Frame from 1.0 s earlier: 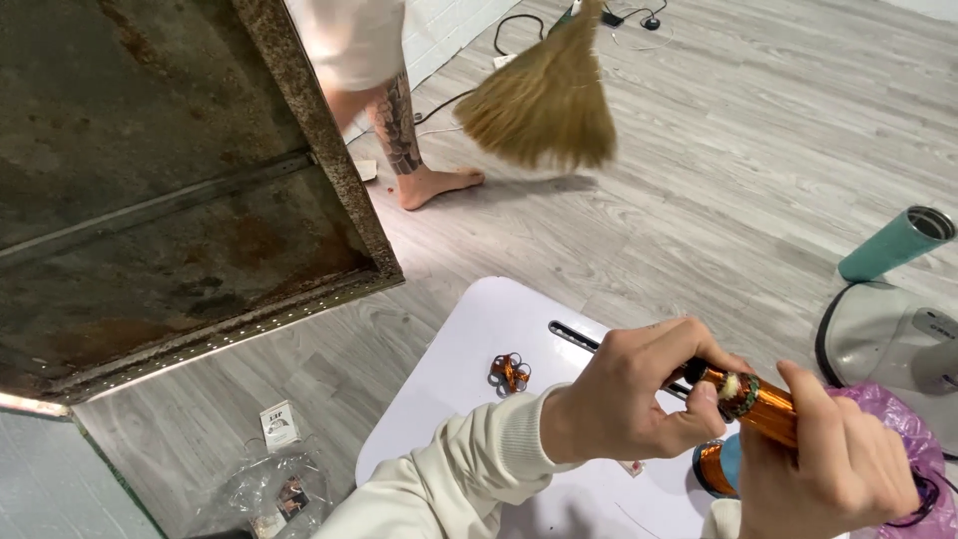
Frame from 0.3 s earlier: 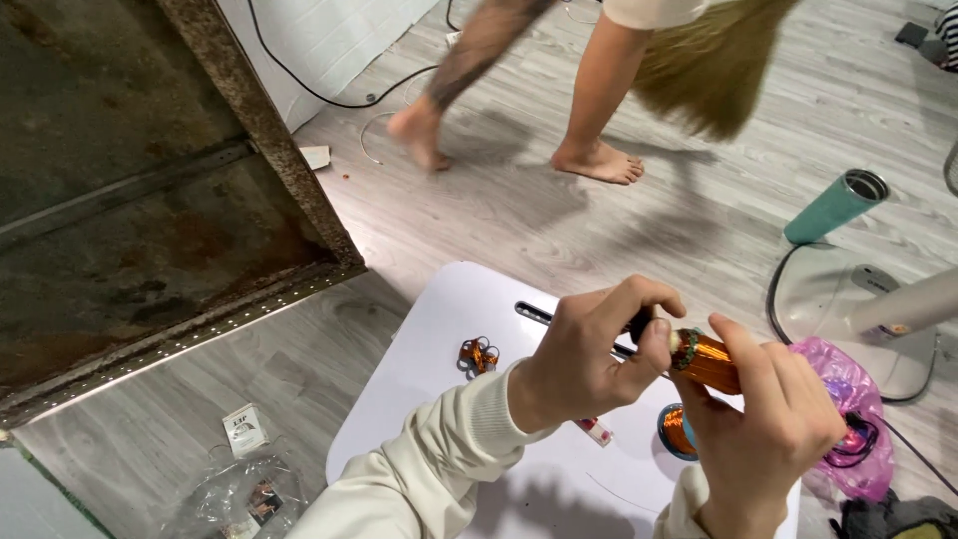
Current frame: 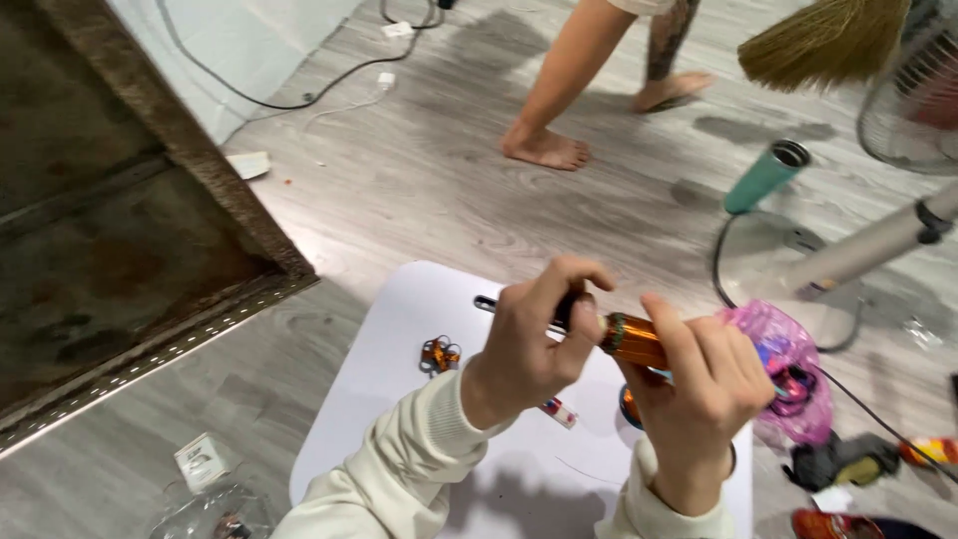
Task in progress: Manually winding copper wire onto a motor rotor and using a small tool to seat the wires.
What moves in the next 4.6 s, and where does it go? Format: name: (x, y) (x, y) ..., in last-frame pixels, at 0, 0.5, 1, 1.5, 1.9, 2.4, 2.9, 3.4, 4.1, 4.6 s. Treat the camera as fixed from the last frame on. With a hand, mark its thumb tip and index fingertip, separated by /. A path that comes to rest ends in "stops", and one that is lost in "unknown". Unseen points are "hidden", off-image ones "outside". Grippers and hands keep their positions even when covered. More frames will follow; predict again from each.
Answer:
copper-wound motor rotor: (639, 340) (676, 343) (694, 352) (687, 356) (680, 358) (674, 344) (669, 335) (646, 324) (552, 421) (530, 465)
left hand: (585, 302)/(605, 288) (605, 304)/(627, 284) (610, 348)/(633, 316) (614, 353)/(659, 316) (610, 351)/(648, 325) (594, 341)/(632, 318) (610, 321)/(629, 308) (605, 298)/(617, 291) (568, 360)/(558, 348) (473, 391)/(481, 382)
right hand: (610, 327)/(647, 301) (646, 327)/(680, 303) (691, 309)/(699, 315) (633, 340)/(672, 323) (646, 340)/(671, 327) (640, 346)/(686, 311) (645, 331)/(686, 299) (624, 344)/(657, 293) (538, 432)/(558, 420) (551, 479)/(522, 419)

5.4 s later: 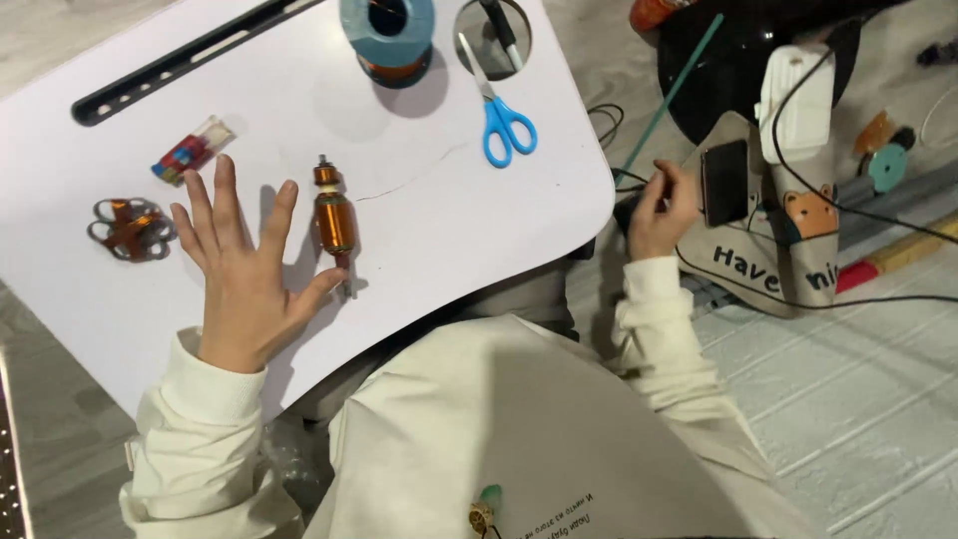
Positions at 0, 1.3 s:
left hand: (346, 273)/(292, 183) (341, 279)/(310, 196)
right hand: (663, 174)/(654, 164) (587, 275)/(592, 273)

